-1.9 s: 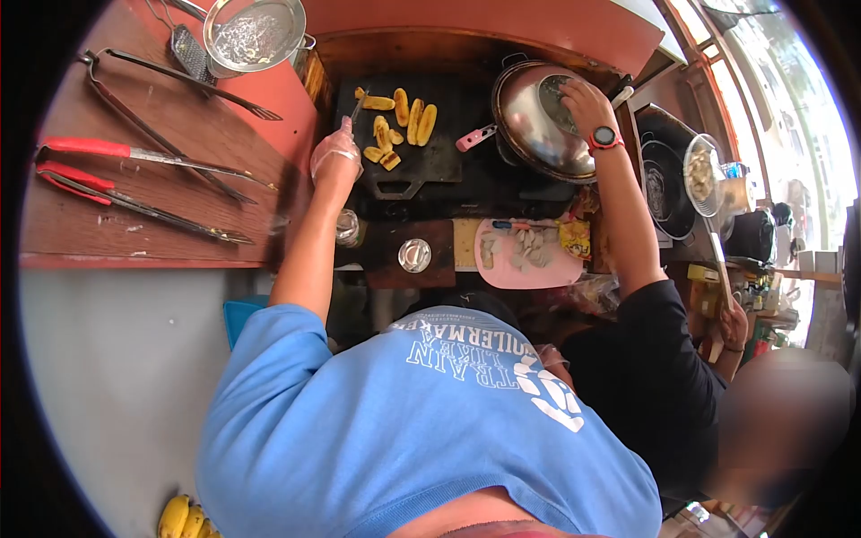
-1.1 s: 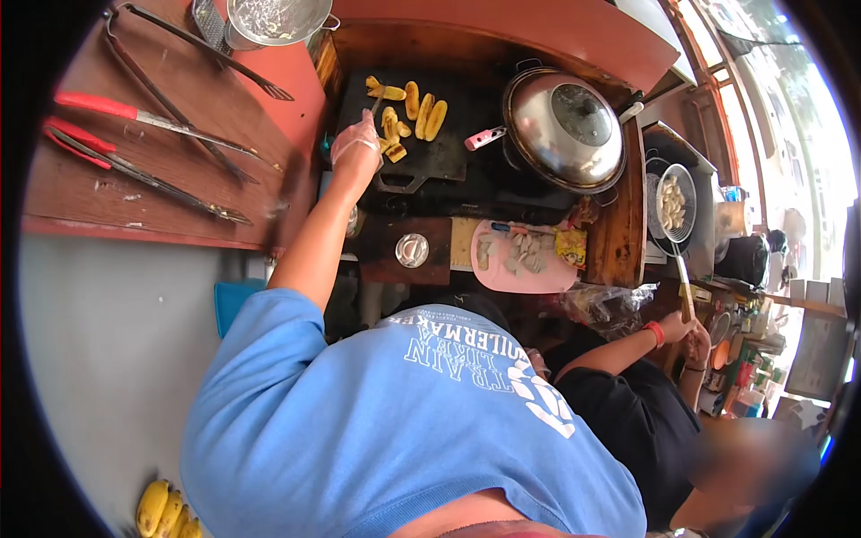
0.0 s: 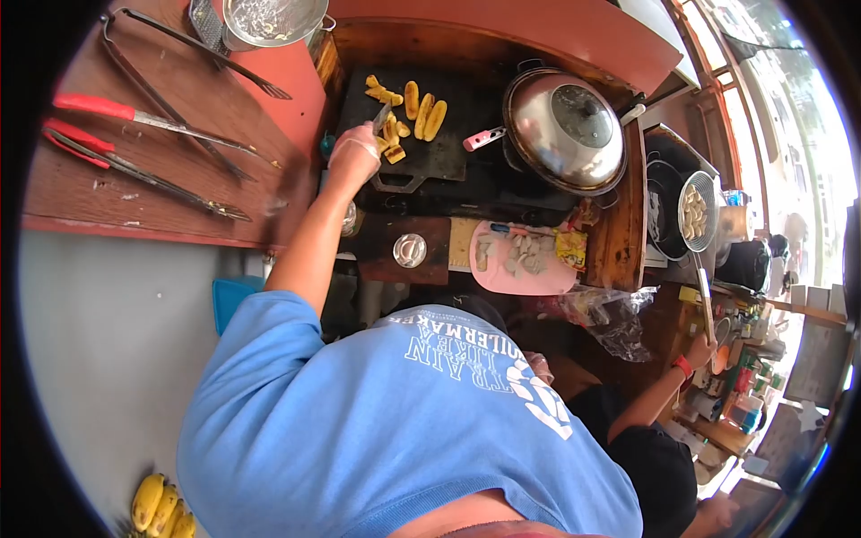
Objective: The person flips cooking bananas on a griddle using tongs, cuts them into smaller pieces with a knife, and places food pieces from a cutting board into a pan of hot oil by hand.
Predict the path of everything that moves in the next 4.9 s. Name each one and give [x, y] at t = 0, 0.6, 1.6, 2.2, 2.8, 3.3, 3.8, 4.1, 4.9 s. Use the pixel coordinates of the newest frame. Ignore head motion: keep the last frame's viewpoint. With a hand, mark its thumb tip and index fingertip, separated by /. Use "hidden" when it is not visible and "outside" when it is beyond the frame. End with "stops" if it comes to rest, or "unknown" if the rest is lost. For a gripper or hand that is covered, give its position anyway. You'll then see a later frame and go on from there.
white-handled kitchen knife: [378, 122] [379, 106] [386, 107] [384, 116] [364, 127] [389, 133] [398, 156] [379, 175] [403, 140]
grilled banana slice: [424, 116] [424, 116] [424, 116] [424, 116] [424, 116] [426, 115] [455, 132] stops
left hand: [367, 135]/[368, 126] [366, 117]/[376, 105] [371, 116]/[378, 108] [369, 123]/[379, 113] [353, 130]/[360, 121] [377, 144]/[384, 136] [386, 168]/[390, 157] [370, 180]/[374, 167] [389, 167]/[397, 143]
right hand: [518, 355]/[518, 353] [517, 364]/[517, 364] [519, 365]/[516, 367] [512, 376]/[512, 376] [515, 362]/[513, 361] [517, 364]/[519, 365] stops

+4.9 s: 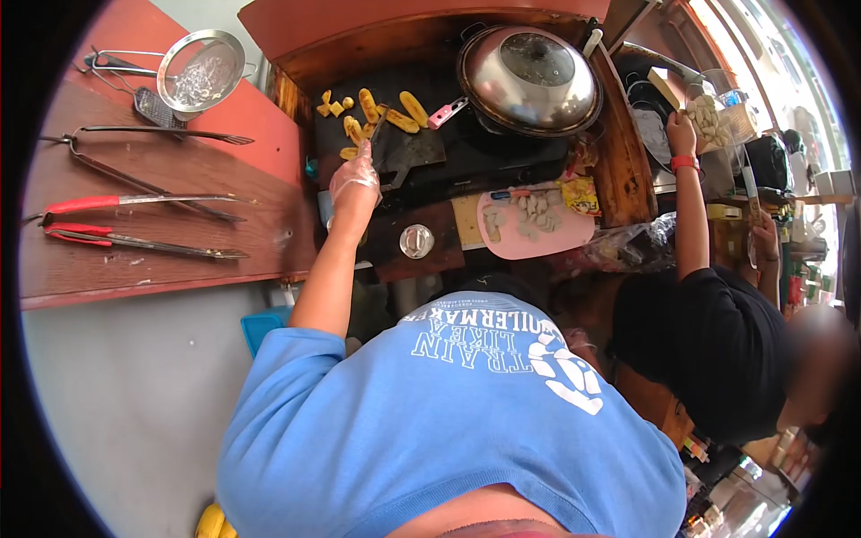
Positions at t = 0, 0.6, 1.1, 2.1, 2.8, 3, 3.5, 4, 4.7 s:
white-handled kitchen knife: [370, 141] [370, 145] [381, 146] [395, 155] [381, 153] [391, 134] [396, 119] [390, 133] [401, 124]
grilled banana slice: [401, 121] [401, 121] [407, 123] [412, 124] [386, 111] stops
left hand: [365, 170]/[366, 145] [364, 149]/[367, 148] [376, 169]/[379, 147] [389, 180]/[388, 158] [378, 174]/[378, 156] [384, 158]/[383, 140] [390, 144]/[391, 123] [383, 157]/[385, 135] [395, 152]/[395, 129]

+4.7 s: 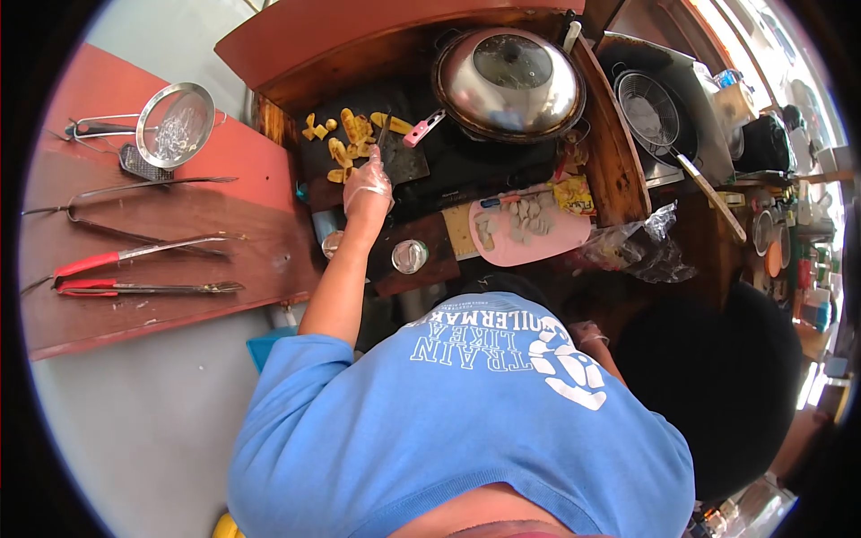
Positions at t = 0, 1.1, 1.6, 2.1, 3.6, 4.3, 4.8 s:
white-handled kitchen knife: [379, 144] [384, 137] [390, 149] [394, 148] [377, 166] [531, 229] [415, 230]
grilled banana slice: [391, 122] [393, 124] [393, 127] [383, 125] stops
left hand: [376, 173]/[374, 149] [378, 162]/[375, 143] [385, 178]/[376, 155] [390, 189]/[378, 156] [366, 188]/[362, 172] [527, 241]/[540, 237] [423, 242]/[431, 224]
right hand: [570, 335]/[572, 330] [576, 332]/[577, 334] [576, 325]/[576, 330] [572, 333]/[575, 334] [572, 323]/[574, 321] [566, 345]/[568, 340] [562, 288]/[564, 284]

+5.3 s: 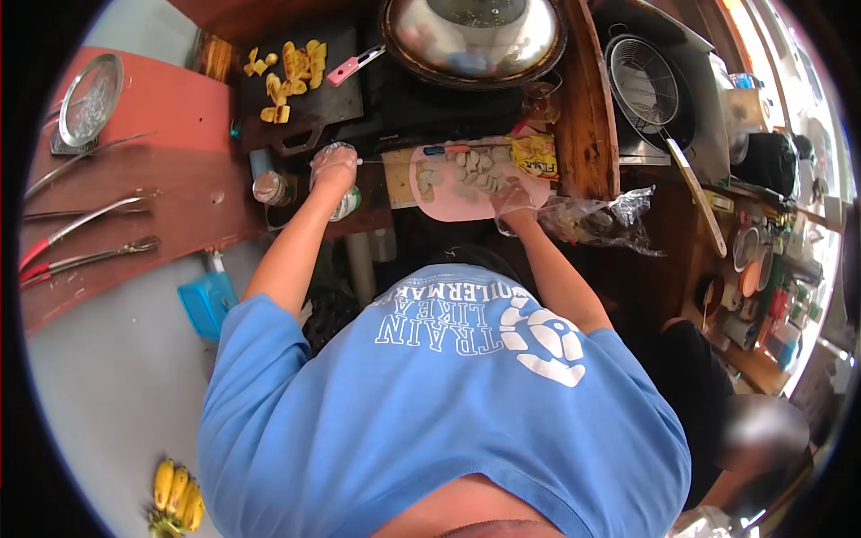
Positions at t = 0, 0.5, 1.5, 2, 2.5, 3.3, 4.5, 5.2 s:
wire skimmer with wooden handle: [667, 136] [667, 136] [667, 136] [667, 136] [667, 136] [667, 136] [667, 136] [697, 150]
handful of pale food pieces: [479, 183] [479, 183] [484, 178] [436, 184] [649, 84] [648, 62] [675, 113] [695, 117]
left hand: [345, 164]/[346, 163] [358, 166]/[356, 164] [481, 168]/[481, 162] [456, 161]/[456, 161] [659, 99]/[651, 92] [647, 72]/[641, 66] [695, 80]/[700, 76] [468, 200]/[460, 165]
right hand: [495, 202]/[503, 198] [499, 191]/[502, 179] [489, 165]/[483, 165] [480, 182]/[483, 173] [547, 240]/[540, 223] [622, 299]/[609, 291] [691, 270]/[672, 258] [709, 228]/[701, 229]

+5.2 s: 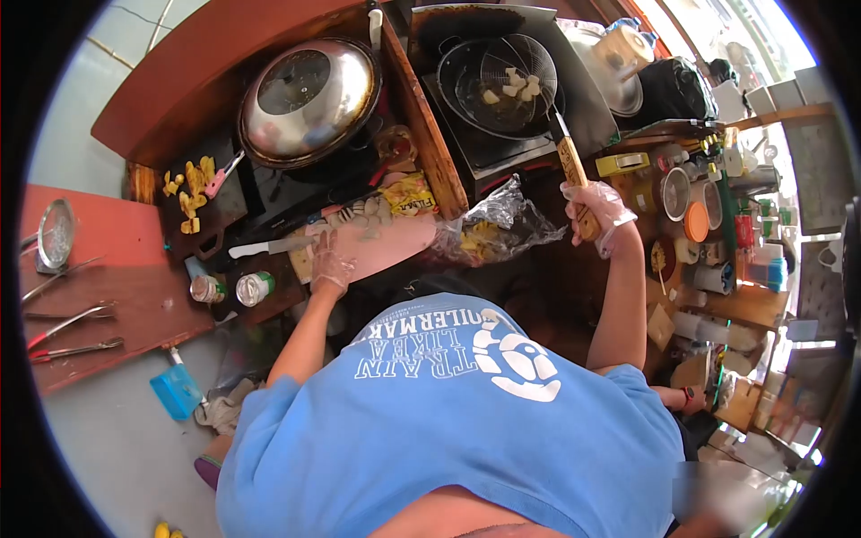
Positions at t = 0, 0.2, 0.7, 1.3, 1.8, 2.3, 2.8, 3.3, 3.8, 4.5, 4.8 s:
handful of pale food pieces: [517, 86] [523, 81] [513, 81] [510, 87] [503, 83] [514, 88] [534, 86] [543, 90] [548, 90] [574, 96] [578, 100]
handful of pale food pieces: [363, 211] [363, 211] [363, 211] [367, 210] [369, 210] [355, 213] [347, 209] [347, 216] [348, 212] [477, 88] [490, 95]
left hand: [353, 258]/[337, 230] [367, 244]/[339, 214] [380, 236]/[353, 203] [396, 219]/[378, 196] [383, 213]/[378, 203] [374, 218]/[368, 198] [358, 205]/[349, 195] [344, 210]/[345, 204] [348, 205]/[351, 192] [509, 90]/[508, 79] [506, 116]/[504, 103]
right hand: [569, 189]/[566, 194] [557, 203]/[563, 209] [545, 215]/[551, 218] [545, 210]/[550, 215] [530, 202]/[538, 208] [528, 207]/[532, 215] [535, 204]/[538, 212] [553, 200]/[553, 206] [573, 204]/[567, 201] [590, 204]/[587, 212] [589, 202]/[586, 212]

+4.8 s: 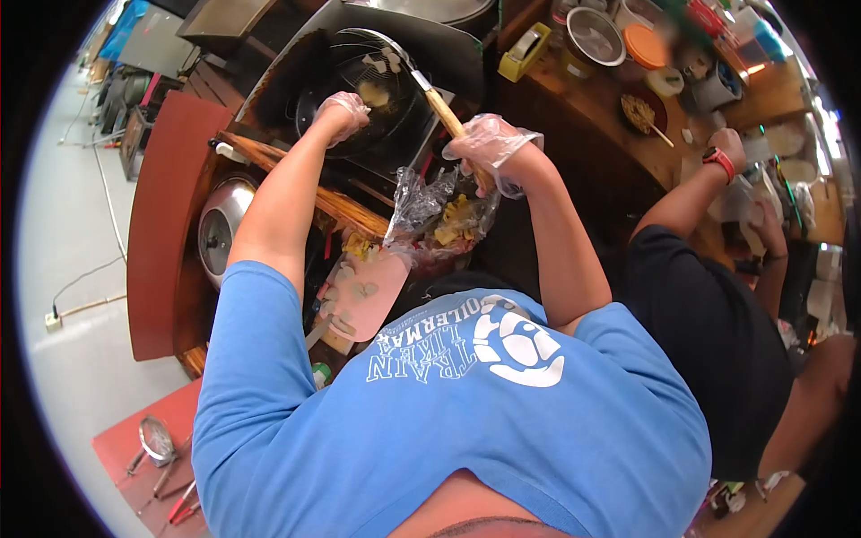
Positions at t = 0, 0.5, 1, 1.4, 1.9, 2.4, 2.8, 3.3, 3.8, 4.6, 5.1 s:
wire skimmer with wooden handle: [418, 77] [427, 77] [411, 78] [407, 84] [402, 90] [402, 88] [403, 90] [411, 89] [411, 90] [415, 81] [412, 68]
handful of pale food pieces: [383, 61] [391, 61] [365, 56] [358, 62] [353, 68] [357, 72] [357, 72] [370, 69] [373, 71] [378, 62] [369, 49]
handful of pale food pieces: [351, 112] [353, 112] [306, 107] [296, 116] [274, 123] [281, 123] [283, 119] [292, 88] [306, 124] [349, 110] [349, 110]
left hand: [365, 122]/[359, 112] [327, 136]/[338, 133] [335, 126]/[329, 125] [326, 133]/[330, 126] [317, 136]/[313, 127] [314, 137]/[318, 125] [306, 130]/[312, 123] [308, 100]/[305, 90] [308, 132]/[312, 130] [327, 126]/[313, 137] [382, 117]/[364, 121]
right hand: [447, 153]/[460, 160] [453, 161]/[466, 172] [448, 163]/[462, 170] [448, 167]/[463, 173] [446, 168]/[460, 173] [452, 169]/[462, 175] [453, 169]/[464, 178] [451, 172]/[463, 182] [446, 175]/[458, 183] [446, 169]/[459, 171] [450, 158]/[463, 162]

